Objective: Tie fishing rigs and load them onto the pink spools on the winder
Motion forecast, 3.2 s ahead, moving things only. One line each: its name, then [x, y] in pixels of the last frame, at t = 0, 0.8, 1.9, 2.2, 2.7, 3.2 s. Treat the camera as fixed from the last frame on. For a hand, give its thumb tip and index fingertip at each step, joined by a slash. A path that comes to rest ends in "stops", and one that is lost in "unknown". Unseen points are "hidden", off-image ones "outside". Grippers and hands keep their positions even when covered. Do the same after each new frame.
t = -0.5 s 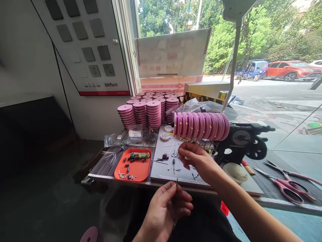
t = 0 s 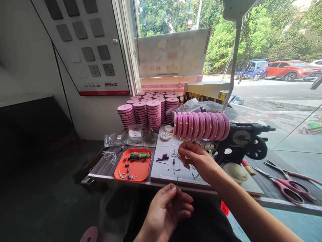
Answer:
fishing line rig with black beads: [178, 182] [179, 154] [177, 168] [177, 167] [179, 168] [180, 169]
fishing line rig with black beads: hidden hidden hidden hidden [187, 152] [184, 175]
left hand: [179, 186]/[179, 192] [184, 156]/[186, 161] [182, 171]/[183, 174] [179, 167]/[177, 165] [192, 156]/[196, 161] [186, 180]/[188, 188]
right hand: [179, 149]/[183, 156] [179, 149]/[183, 156] [178, 166]/[179, 172] [186, 150]/[183, 145] [187, 148]/[187, 153] [187, 149]/[186, 153]

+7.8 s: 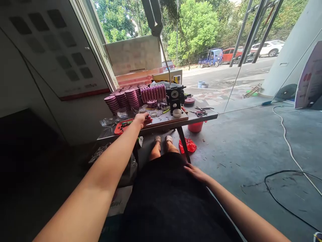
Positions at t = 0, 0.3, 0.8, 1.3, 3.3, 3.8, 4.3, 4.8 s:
fishing line rig with black beads: hidden hidden hidden hidden hidden hidden [151, 118] [144, 120]
right hand: [185, 169]/[185, 166] [183, 171]/[184, 167] [183, 172]/[184, 168] [163, 180]/[165, 175] [205, 100]/[205, 101] [210, 101]/[209, 103] [166, 115]/[165, 116] [143, 116]/[145, 119]

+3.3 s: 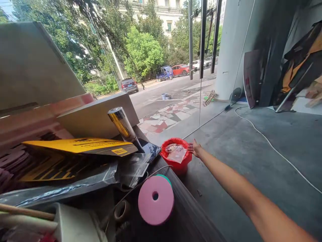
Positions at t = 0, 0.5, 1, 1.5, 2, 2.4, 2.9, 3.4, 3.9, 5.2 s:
right hand: [190, 142]/[190, 143] [205, 154]/[204, 156] unknown

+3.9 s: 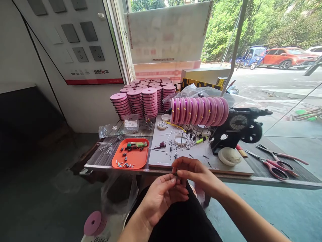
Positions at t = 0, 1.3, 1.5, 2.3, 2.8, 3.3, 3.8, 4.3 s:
fishing line rig with black beads: [176, 175] [179, 172] [180, 171] [182, 137] [182, 154] [178, 157] stops
left hand: [179, 179]/[182, 182] [183, 177]/[186, 182] [183, 177]/[185, 183] [186, 137]/[186, 140] [183, 154]/[183, 158] [182, 161]/[181, 164] [181, 162]/[180, 169] [177, 165]/[179, 171]
right hand: [177, 173]/[174, 171] [179, 177]/[180, 180] [179, 176]/[180, 179] [183, 130]/[183, 136] [181, 136]/[184, 143] stops

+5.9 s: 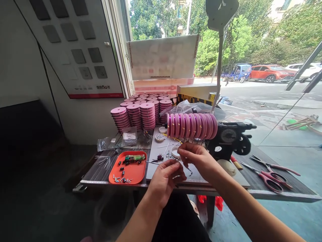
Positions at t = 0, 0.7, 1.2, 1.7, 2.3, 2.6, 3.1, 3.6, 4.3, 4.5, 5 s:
fishing line rig with black beads: [179, 160] [179, 169] [174, 169] stops
fishing line rig with black beads: hidden hidden hidden [186, 149] [184, 177] [185, 184] [184, 189] [186, 138] [185, 158] [184, 165] [183, 171]
left hand: [182, 163]/[180, 165] [183, 171]/[183, 171] [182, 167]/[179, 158] [194, 153]/[196, 164] [187, 179]/[191, 191] [188, 187]/[192, 184] [189, 199]/[192, 186] [190, 135]/[192, 140] [189, 160]/[186, 164] [188, 166]/[185, 172] [186, 171]/[186, 178]
right hand: [177, 150]/[181, 156] [179, 165]/[180, 171] [183, 143]/[182, 146] [189, 140]/[184, 142] [185, 140]/[184, 142] [186, 139]/[185, 142] [186, 138]/[184, 142] [186, 138]/[185, 143] [185, 134]/[185, 140] stops

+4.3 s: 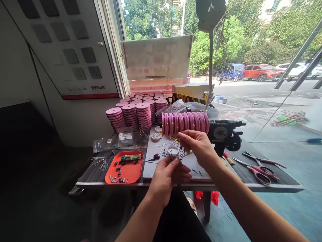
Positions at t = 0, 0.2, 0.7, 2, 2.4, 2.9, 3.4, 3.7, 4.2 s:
fishing line rig with black beads: [179, 156] [177, 163] [177, 169] [180, 170] [178, 159] [179, 165] [178, 161] [176, 160] [173, 159]
fishing line rig with black beads: hidden hidden hidden hidden hidden hidden hidden [185, 153] [186, 168]
left hand: [183, 158]/[180, 162] [182, 164]/[179, 170] [180, 169]/[180, 176] [181, 172]/[181, 171] [179, 161]/[184, 162] [182, 166]/[182, 165] [179, 161]/[178, 163] [182, 158]/[177, 149] [187, 168]/[188, 176]
right hand: [178, 134]/[178, 139] [177, 134]/[178, 140] [178, 134]/[178, 140] [178, 134]/[179, 139] [181, 158]/[180, 163] [179, 161]/[179, 167] [184, 143]/[182, 142] [182, 141]/[181, 143] [184, 145]/[184, 149]

